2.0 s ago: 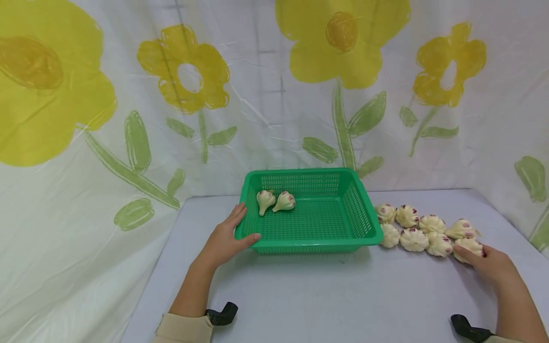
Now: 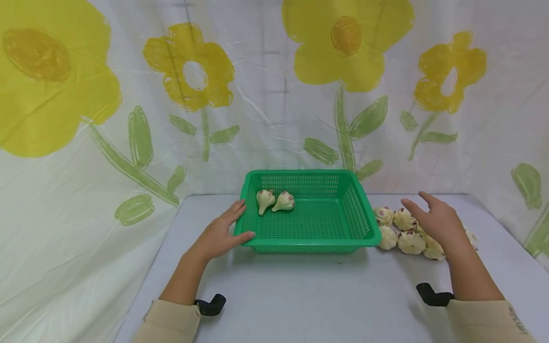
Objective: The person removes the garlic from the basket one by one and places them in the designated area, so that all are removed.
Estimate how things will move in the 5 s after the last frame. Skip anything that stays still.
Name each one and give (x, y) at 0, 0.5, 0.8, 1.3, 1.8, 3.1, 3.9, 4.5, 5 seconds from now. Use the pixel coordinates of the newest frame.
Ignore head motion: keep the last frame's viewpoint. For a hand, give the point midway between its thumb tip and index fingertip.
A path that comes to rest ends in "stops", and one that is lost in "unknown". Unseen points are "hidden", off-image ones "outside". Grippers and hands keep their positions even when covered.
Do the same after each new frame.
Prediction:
white garlic bulb with purple marks: (285, 201) (285, 201) (285, 201) (285, 201) (284, 200) (282, 214) (281, 216) (281, 217) (280, 212)
right hand: (411, 197) (333, 181) (303, 178) (282, 182) (281, 196) (275, 210) (274, 216) (275, 216) (274, 212)

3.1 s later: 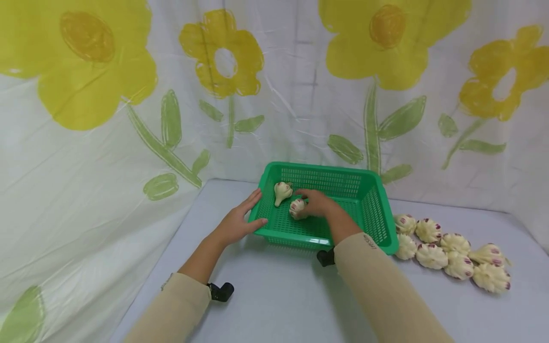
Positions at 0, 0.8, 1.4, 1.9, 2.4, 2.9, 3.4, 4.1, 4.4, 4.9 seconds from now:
white garlic bulb with purple marks: (298, 209) (297, 211) (297, 211) (297, 207) (294, 201) (294, 185) (361, 206) (423, 263) (416, 275) (417, 273)
right hand: (291, 204) (290, 210) (291, 210) (290, 205) (287, 202) (287, 184) (352, 205) (411, 260) (408, 273) (412, 272)

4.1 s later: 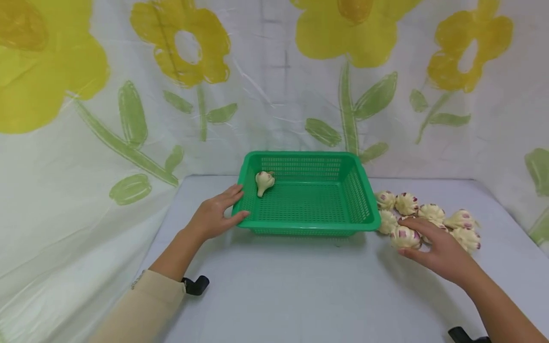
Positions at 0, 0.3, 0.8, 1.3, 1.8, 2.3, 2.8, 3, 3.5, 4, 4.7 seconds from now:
white garlic bulb with purple marks: (406, 238) (400, 250) (401, 248) (401, 246) (399, 245) (386, 244) stops
white garlic bulb with purple marks: (264, 181) (264, 181) (264, 181) (264, 181) (264, 181) (264, 181) (264, 181) (264, 181) (264, 181) (270, 190) (271, 196)
right hand: (394, 236) (391, 249) (395, 248) (396, 246) (395, 239) (363, 193) (286, 163) (273, 165) (260, 179) (267, 187) (271, 191)

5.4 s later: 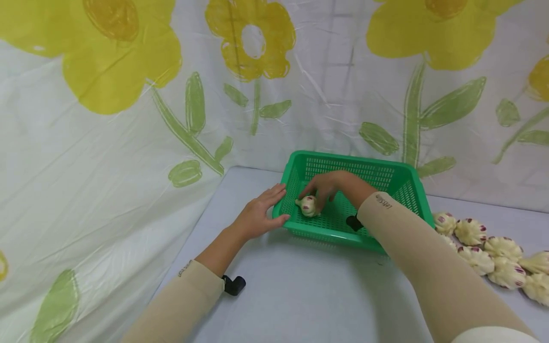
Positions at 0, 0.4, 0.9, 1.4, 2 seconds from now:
white garlic bulb with purple marks: (310, 206) (309, 208) (309, 185) (332, 173) (395, 171)
right hand: (303, 205) (302, 208) (304, 186) (326, 179) (383, 172)

